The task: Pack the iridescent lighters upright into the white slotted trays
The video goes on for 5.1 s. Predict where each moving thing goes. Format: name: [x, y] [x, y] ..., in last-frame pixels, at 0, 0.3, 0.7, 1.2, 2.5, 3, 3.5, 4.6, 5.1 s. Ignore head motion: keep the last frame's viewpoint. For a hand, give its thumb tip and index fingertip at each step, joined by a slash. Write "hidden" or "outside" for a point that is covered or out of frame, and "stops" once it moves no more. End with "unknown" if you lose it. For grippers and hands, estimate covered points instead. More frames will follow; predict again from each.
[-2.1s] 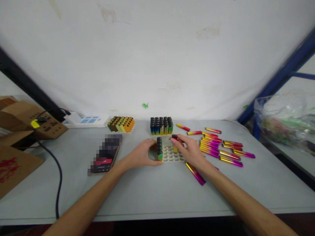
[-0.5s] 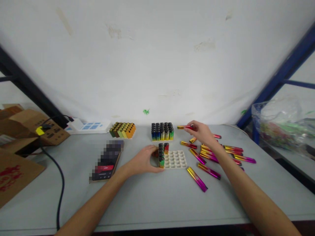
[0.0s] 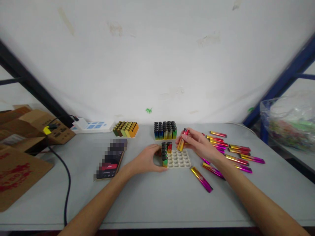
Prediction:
red-gold iridescent lighter: [183, 140] [180, 141] [184, 144] [183, 142] [169, 147] stops
red-gold iridescent lighter: hidden hidden hidden hidden hidden [193, 141] [190, 136] [184, 142] [173, 150]
right hand: [182, 136]/[180, 140] [177, 140]/[179, 147] [177, 140]/[185, 151] [175, 141]/[178, 145] [176, 149]/[177, 147] [193, 142]/[194, 140] [188, 132]/[188, 136] [177, 142]/[179, 146] [171, 147]/[173, 152]

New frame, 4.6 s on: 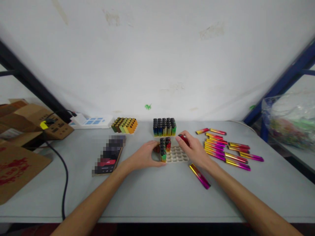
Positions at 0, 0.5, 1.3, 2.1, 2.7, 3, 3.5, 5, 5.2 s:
red-gold iridescent lighter: [184, 139] [171, 147] [169, 147] stops
red-gold iridescent lighter: [202, 131] [202, 131] [202, 131] [198, 131] [185, 136] [182, 138] [185, 141] [176, 145] [177, 149]
right hand: [176, 139]/[178, 143] [170, 144]/[172, 149] [170, 152]/[174, 153] [199, 132]/[196, 131] [186, 133]/[184, 134] [181, 135]/[180, 141] [177, 137]/[185, 147] [173, 143]/[174, 147] [173, 144]/[176, 150]

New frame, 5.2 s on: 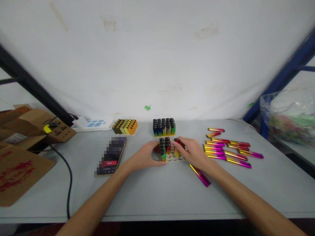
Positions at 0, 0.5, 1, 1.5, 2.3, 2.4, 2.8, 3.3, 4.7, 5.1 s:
red-gold iridescent lighter: [177, 148] [171, 150] stops
red-gold iridescent lighter: [214, 134] [214, 134] [214, 134] [213, 134] [182, 138] [182, 139] [183, 138] [185, 144] [170, 154] [169, 154]
red-gold iridescent lighter: [216, 130] [216, 130] [216, 130] [216, 130] [216, 130] [216, 130] [216, 130] [216, 130] [216, 130] [207, 127]
right hand: [172, 143]/[176, 149] [169, 154]/[172, 151] [183, 141]/[184, 141] [213, 136]/[211, 136] [180, 137]/[182, 139] [180, 136]/[181, 141] [178, 136]/[181, 144] [177, 143]/[185, 151] [170, 157]/[175, 155] unknown

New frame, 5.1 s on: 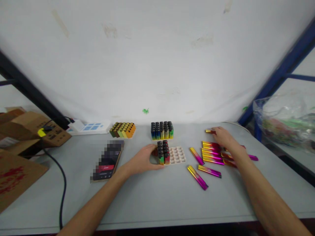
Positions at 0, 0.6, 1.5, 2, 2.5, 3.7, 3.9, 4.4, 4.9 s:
red-gold iridescent lighter: [204, 131] [193, 128] [190, 139] [190, 141] [187, 140] [171, 148] [169, 144] stops
red-gold iridescent lighter: [235, 146] [235, 146] [235, 146] [235, 146] [235, 146] [235, 146] [235, 146] [235, 145] [225, 137]

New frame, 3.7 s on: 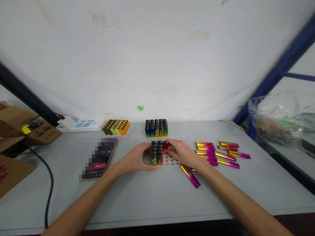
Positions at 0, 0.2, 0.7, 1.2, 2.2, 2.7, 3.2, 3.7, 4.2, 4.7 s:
red-gold iridescent lighter: [229, 144] [229, 144] [229, 144] [220, 135] [177, 138] [179, 139] [171, 144] [163, 146] stops
right hand: [165, 152]/[162, 144] [185, 141]/[182, 130] [234, 145]/[231, 145] [223, 133]/[221, 132] [170, 135]/[176, 145] [173, 136]/[178, 144] [168, 138]/[170, 144] [163, 148]/[165, 146] [206, 138]/[204, 138] [206, 144]/[206, 142]

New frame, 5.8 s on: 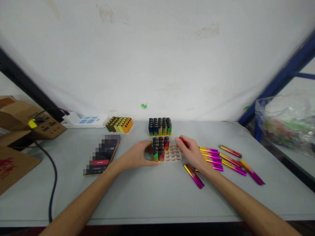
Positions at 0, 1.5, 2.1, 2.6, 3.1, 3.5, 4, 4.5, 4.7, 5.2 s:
red-gold iridescent lighter: [184, 142] [171, 148] [167, 146] stops
red-gold iridescent lighter: [231, 151] [231, 151] [231, 151] [230, 147] [209, 142] [184, 135] [186, 140] [178, 141] [176, 147] [169, 150]
right hand: [176, 139]/[180, 147] [169, 148]/[171, 149] [178, 150]/[180, 149] [230, 149]/[234, 152] unknown

